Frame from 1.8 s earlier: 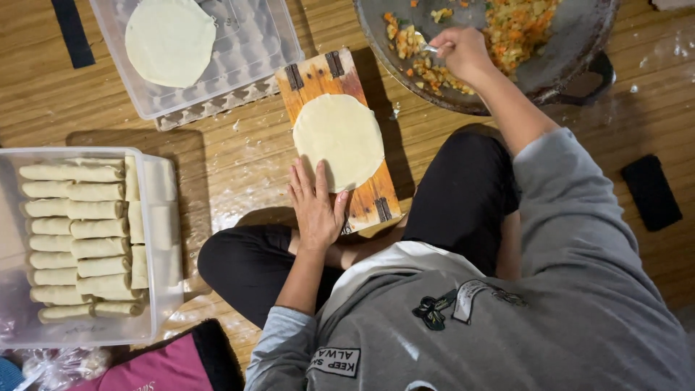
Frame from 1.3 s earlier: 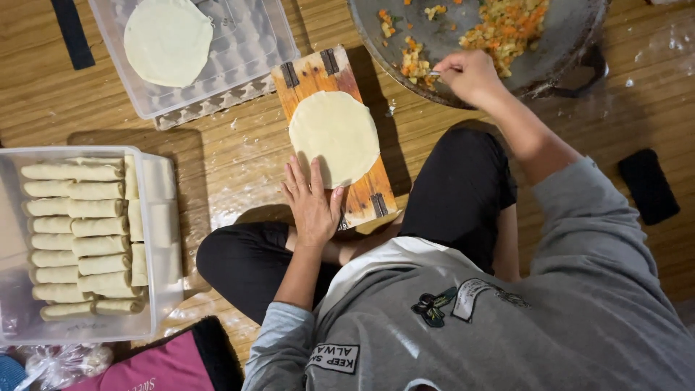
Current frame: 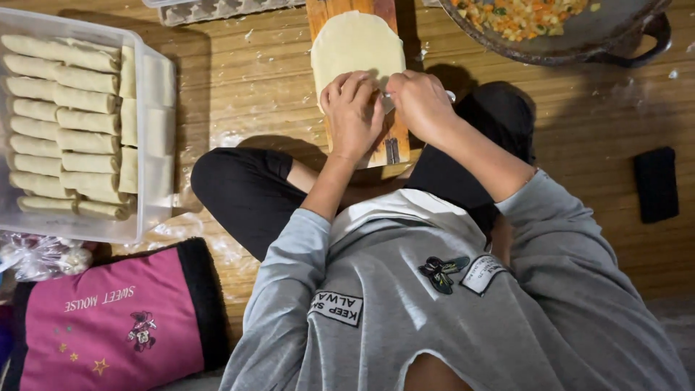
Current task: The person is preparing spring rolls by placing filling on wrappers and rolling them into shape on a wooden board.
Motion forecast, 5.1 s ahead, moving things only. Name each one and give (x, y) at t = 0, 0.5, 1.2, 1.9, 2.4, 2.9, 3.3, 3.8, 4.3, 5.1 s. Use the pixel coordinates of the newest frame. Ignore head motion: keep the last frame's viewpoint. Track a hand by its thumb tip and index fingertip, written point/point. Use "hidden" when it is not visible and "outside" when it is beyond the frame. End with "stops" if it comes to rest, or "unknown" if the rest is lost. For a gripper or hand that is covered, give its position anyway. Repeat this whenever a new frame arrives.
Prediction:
metal spoon: (388, 96) (496, 39) (574, 39) stops
left hand: (379, 100)/(375, 85) (376, 92)/(372, 82) (360, 116)/(360, 83) (350, 116)/(347, 94) (350, 118)/(335, 108) (339, 103)/(335, 103) (335, 103)/(334, 100) (335, 125)/(338, 116) (368, 132)/(368, 135) (364, 114)/(355, 110)
right hand: (397, 94)/(398, 95) (523, 46)/(515, 43) (366, 124)/(363, 78) (364, 118)/(361, 94) outside outside outside (404, 67)/(392, 62) (377, 104)/(377, 102) (375, 114)/(375, 107)

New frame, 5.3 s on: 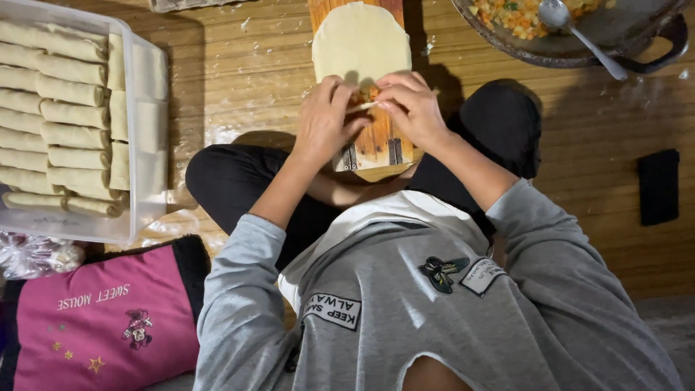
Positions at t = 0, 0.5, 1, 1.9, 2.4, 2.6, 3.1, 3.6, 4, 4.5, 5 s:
spring roll wrapper: (362, 55) (361, 51) (361, 50) (361, 53) (353, 54) (343, 50) stops
left hand: (366, 122)/(354, 88) (343, 85)/(342, 81) (383, 113)/(374, 73) (389, 119)/(378, 86) (381, 114)/(381, 84) (369, 113)/(371, 78) (370, 110)/(360, 75) (319, 105)/(320, 104) (321, 102)/(323, 105) (342, 90)/(336, 82) (351, 99)/(346, 83)
right hand: (377, 103)/(378, 100) (384, 82)/(380, 78) (391, 80)/(385, 60) (401, 84)/(415, 52) (393, 136)/(403, 108) (383, 139)/(398, 104) (403, 128)/(409, 100) (345, 95)/(343, 94) (331, 94)/(335, 101) (338, 53)/(336, 47) (346, 53)/(344, 29)

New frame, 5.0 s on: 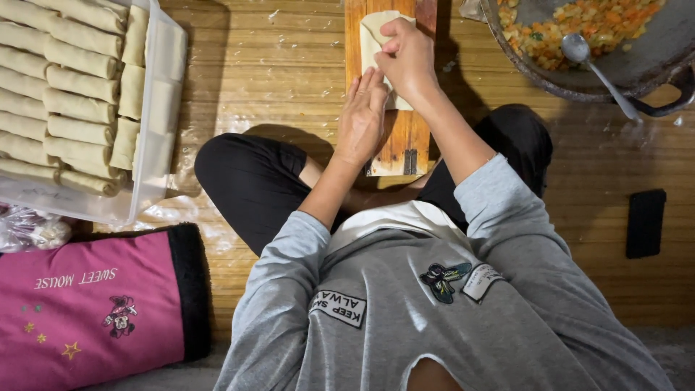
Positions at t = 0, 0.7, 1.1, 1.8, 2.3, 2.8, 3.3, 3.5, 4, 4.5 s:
spring roll wrapper: (379, 56) (389, 56) (399, 55) (399, 51) (399, 47) (403, 36) (405, 28) (405, 17) (403, 8) (386, 85)
left hand: (385, 104)/(383, 87) (404, 102)/(389, 83) (399, 110)/(396, 84) (384, 76)/(382, 72) (380, 89)/(400, 60) (377, 35)/(392, 1) (386, 38)/(380, 27) outside (385, 29)/outside (372, 72)/(358, 52)
right hand: (383, 58)/(386, 34) (424, 77)/(421, 71) (411, 115)/(411, 95) (417, 75)/(411, 65) (414, 88)/(410, 68) (425, 43)/(420, 25) (429, 35)/(427, 22) (424, 1)/outside (409, 27)/outside (409, 81)/(424, 76)

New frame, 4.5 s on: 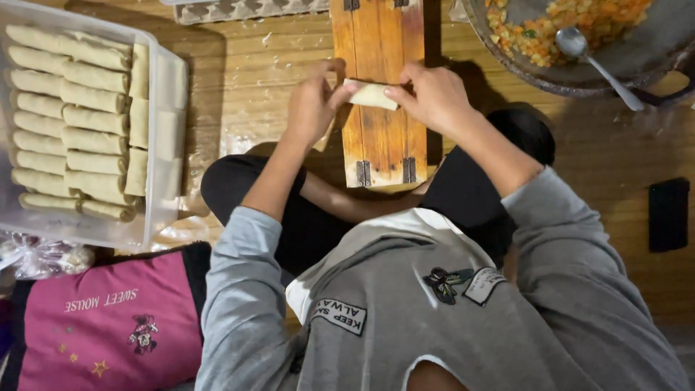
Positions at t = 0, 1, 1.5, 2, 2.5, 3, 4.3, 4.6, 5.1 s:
spring roll wrapper: (371, 96) (366, 151) (350, 182) (347, 176) (111, 206) (126, 195) (105, 209) stops
left hand: (356, 84)/(342, 66) (346, 136)/(355, 130) (332, 188)/(335, 177) (334, 183)/(329, 177) (88, 201)/(74, 196) (94, 191)/(86, 194) (213, 44)/(203, 31) (210, 45)/(200, 32) (220, 51)/(213, 38)
right hand: (393, 90)/(408, 85) (382, 143)/(366, 147) (359, 204)/(349, 175) (344, 203)/(340, 169) (358, 186)/(352, 155) (357, 191)/(352, 159) outside outside unknown

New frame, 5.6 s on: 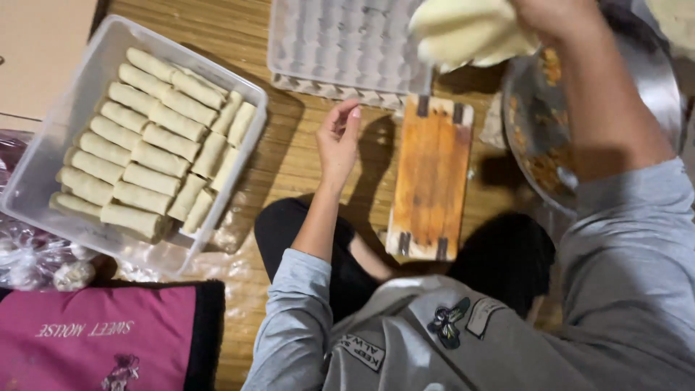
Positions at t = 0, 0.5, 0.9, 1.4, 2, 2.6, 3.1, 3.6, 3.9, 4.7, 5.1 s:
spring roll wrapper: (469, 32) (443, 179) (451, 216) (459, 206) (456, 162) (433, 139) (427, 150) (449, 161) stops
left hand: (358, 113)/(358, 104) (433, 155)/(446, 174) (474, 215)/(476, 217) (450, 218)/(444, 208) (430, 151)/(430, 146) (405, 170)/(415, 150) (424, 202)/(410, 166) (431, 137)/(435, 128) (450, 122)/(447, 118) (453, 114)/(425, 70) (461, 108)/(419, 66)
right hand: (487, 14)/(483, 12) (449, 208)/(446, 198) (503, 183)/(484, 182) (500, 225)/(504, 216) (504, 167)/(500, 155) (468, 169)/(467, 156) (479, 187)/(469, 168) (484, 155)/(484, 149) (469, 123)/(474, 120) (474, 109)/(487, 101) (469, 109)/(488, 93)

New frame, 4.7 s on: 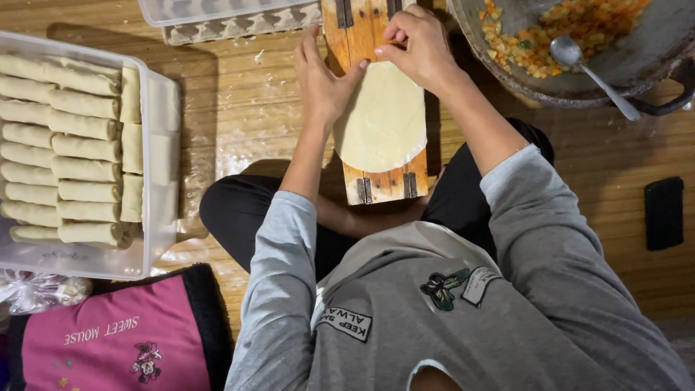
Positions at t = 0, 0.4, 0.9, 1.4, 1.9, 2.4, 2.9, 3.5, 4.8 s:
metal spoon: (593, 76) (593, 76) (593, 76) (593, 76) (593, 76) (585, 54) outside outside (517, 25)
left hand: (366, 64)/(313, 27) (368, 56)/(308, 23) (365, 51)/(305, 21) (364, 52)/(306, 36) (346, 68)/(308, 49) (324, 91)/(322, 96) (328, 93)/(327, 95) (330, 96)/(329, 99) (324, 102)/(321, 102)
right hand: (381, 52)/(391, 40) (376, 54)/(388, 29) (390, 61)/(403, 31) (392, 52)/(410, 21) (436, 76)/(430, 75) (593, 70)/(597, 69) outside outside (523, 31)/(512, 23)

